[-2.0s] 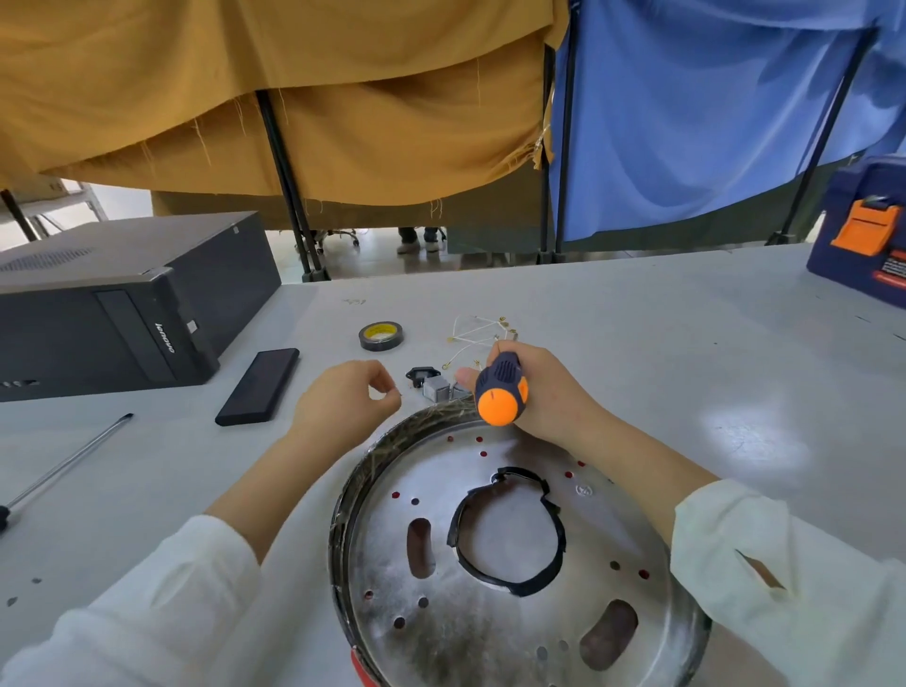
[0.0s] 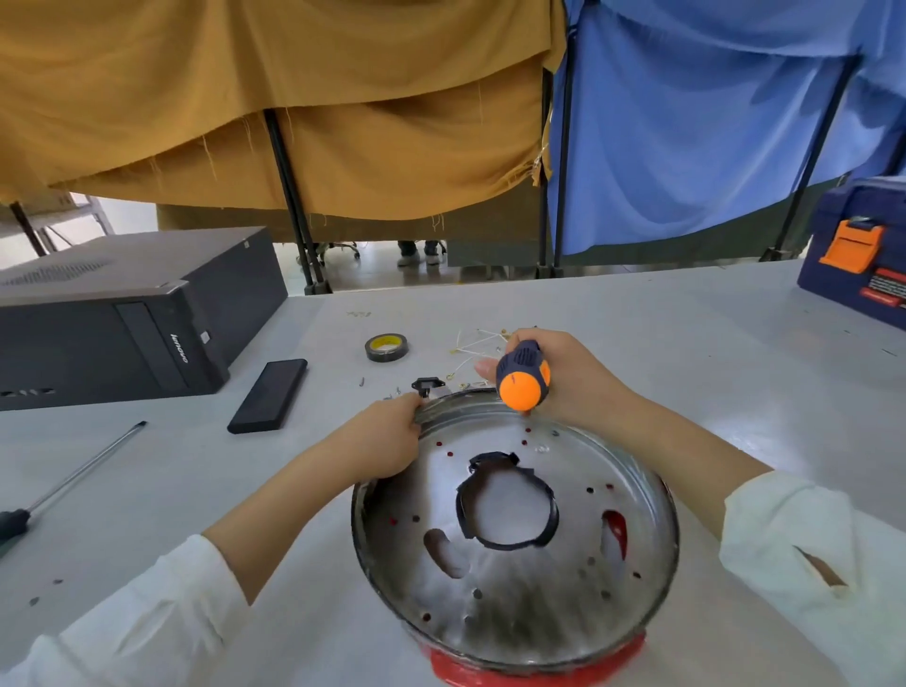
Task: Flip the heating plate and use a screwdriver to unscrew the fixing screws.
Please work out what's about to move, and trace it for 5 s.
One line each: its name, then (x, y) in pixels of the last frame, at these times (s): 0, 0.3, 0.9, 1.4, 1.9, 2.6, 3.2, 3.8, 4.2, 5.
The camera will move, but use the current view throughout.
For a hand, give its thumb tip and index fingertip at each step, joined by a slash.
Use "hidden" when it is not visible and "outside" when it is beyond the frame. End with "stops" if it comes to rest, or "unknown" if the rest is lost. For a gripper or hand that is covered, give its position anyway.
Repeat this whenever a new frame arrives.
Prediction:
round metal heating plate with red base: (515, 533) (509, 530) (517, 513) (490, 531) (484, 532) (488, 543) stops
navy and orange screwdriver: (522, 374) (542, 372) (552, 357) (563, 342) (583, 300) (600, 341) (597, 345) (590, 352) (593, 351) (537, 284)
left hand: (410, 419)/(421, 418) (417, 421)/(426, 385) (419, 421)/(419, 370) (383, 444)/(396, 406) (458, 426)/(447, 389) (456, 427)/(458, 397) (456, 422)/(469, 411) stops
right hand: (500, 376)/(499, 362) (528, 388)/(533, 383) unknown

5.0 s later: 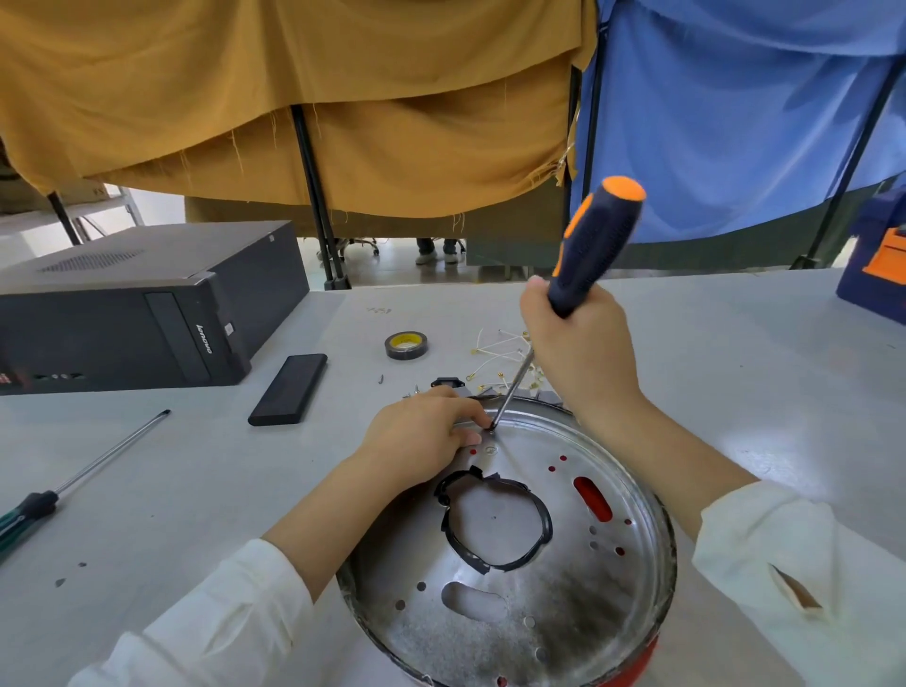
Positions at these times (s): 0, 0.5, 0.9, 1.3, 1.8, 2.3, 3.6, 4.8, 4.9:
navy and orange screwdriver: (569, 286) (477, 253) (440, 263) (484, 258) (492, 253) (506, 248) (512, 243) (511, 251) (521, 252)
right hand: (530, 283)/(550, 334) (454, 251)/(469, 286) (421, 277)/(441, 302) (460, 259)/(471, 291) (454, 283)/(486, 295) (471, 259)/(485, 245) (473, 239)/(484, 259) (475, 257)/(494, 260) (486, 242)/(500, 258)

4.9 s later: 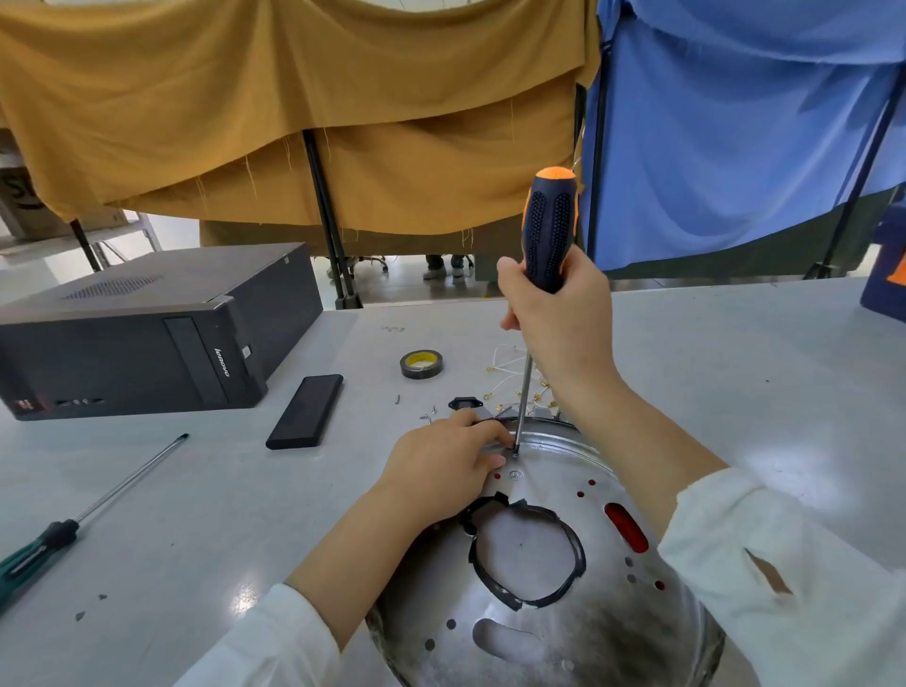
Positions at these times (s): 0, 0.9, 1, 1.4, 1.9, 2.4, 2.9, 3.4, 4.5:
navy and orange screwdriver: (544, 273) (506, 275) (495, 282) (510, 270) (491, 286) (549, 264) (535, 261) (513, 259) (505, 274)
right hand: (507, 264)/(522, 279) (457, 276)/(494, 293) (456, 281)/(485, 298) (457, 304)/(497, 301) (448, 285)/(473, 303) (495, 267)/(547, 280) (490, 253)/(519, 267) (457, 291)/(511, 284) (460, 255)/(481, 276)

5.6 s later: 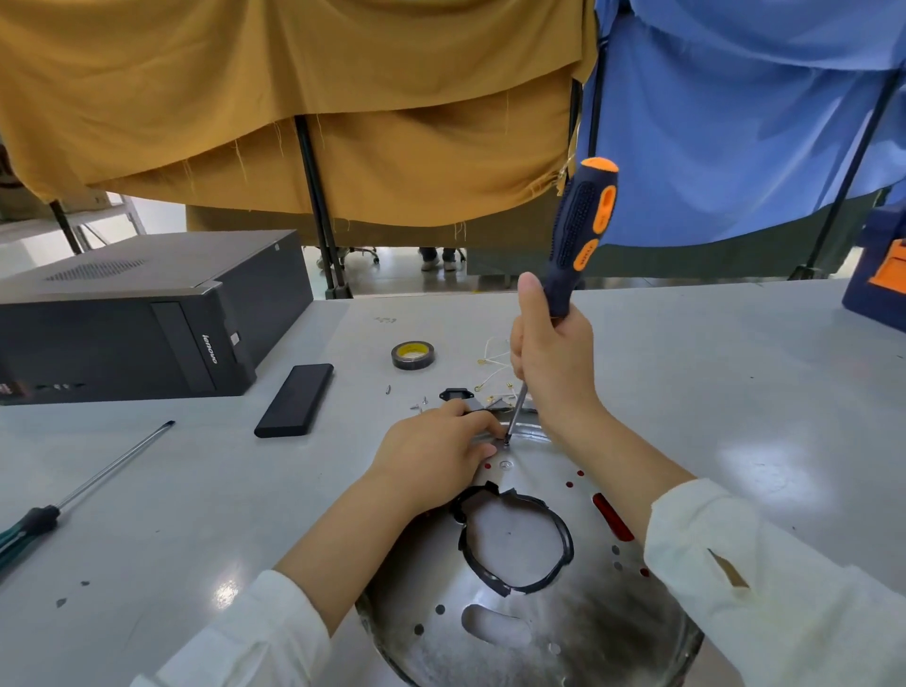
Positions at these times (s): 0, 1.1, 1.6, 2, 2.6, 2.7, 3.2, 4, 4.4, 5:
navy and orange screwdriver: (559, 286) (485, 287) (558, 266) (513, 273) (526, 265) (531, 261) (542, 265) (539, 262) (551, 260) (567, 262)
right hand: (519, 283)/(528, 331) (425, 312)/(483, 331) (516, 258)/(525, 285) (460, 287)/(505, 305) (484, 237)/(494, 267) (488, 242)/(505, 269) (502, 264)/(520, 287) (497, 268)/(512, 279) (490, 279)/(541, 294) (519, 229)/(541, 259)

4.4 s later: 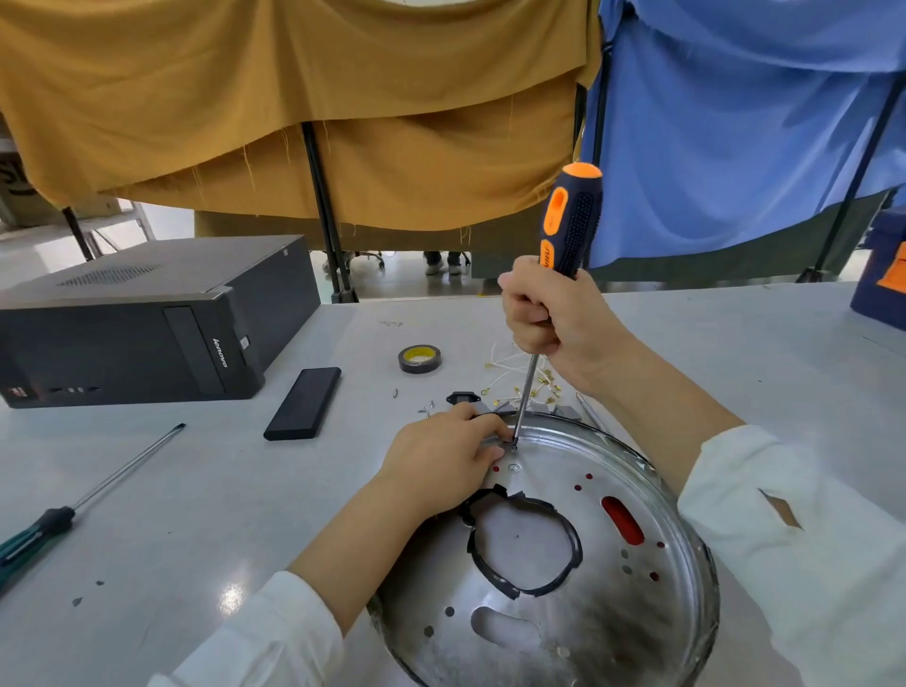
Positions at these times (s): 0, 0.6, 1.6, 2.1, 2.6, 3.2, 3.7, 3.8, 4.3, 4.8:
navy and orange screwdriver: (558, 265) (573, 267) (555, 269) (536, 269) (480, 282) (537, 266) (549, 265) (543, 285) (546, 276) (534, 285)
right hand: (498, 284)/(548, 298) (526, 234)/(548, 264) (504, 278)/(538, 284) (488, 238)/(515, 254) (425, 288)/(455, 288) (531, 230)/(506, 249) (528, 265)/(534, 258) (510, 282)/(543, 262) (530, 282)/(541, 277) (540, 280)/(533, 283)

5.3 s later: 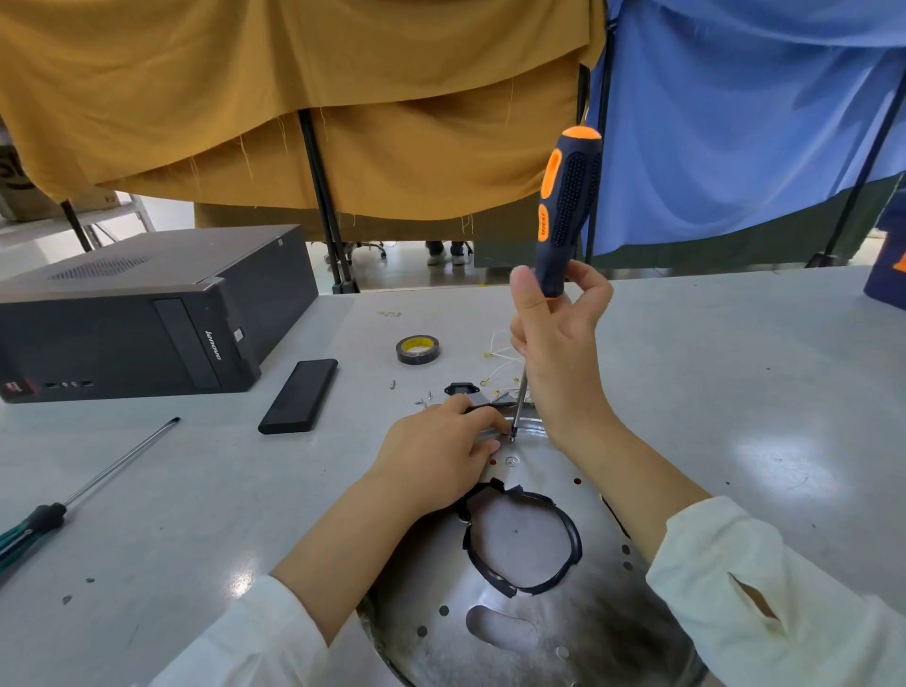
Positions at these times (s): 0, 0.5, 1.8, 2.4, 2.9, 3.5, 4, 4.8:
navy and orange screwdriver: (552, 269) (532, 271) (529, 262) (532, 265) (525, 266) (559, 252) (605, 289) (674, 305)
left hand: (494, 431)/(509, 417) (494, 430)/(511, 418) (501, 434)/(511, 422) (511, 426)/(513, 416) (511, 422)/(512, 412) (513, 421)/(497, 413) (511, 417)/(491, 410) (517, 413)/(500, 402)
right hand: (521, 268)/(544, 268) (505, 280)/(530, 278) (516, 280)/(514, 279) (519, 281)/(525, 279) (516, 280)/(520, 283) (539, 265)/(526, 281) (559, 267)/(554, 309) (621, 270)/(609, 300)

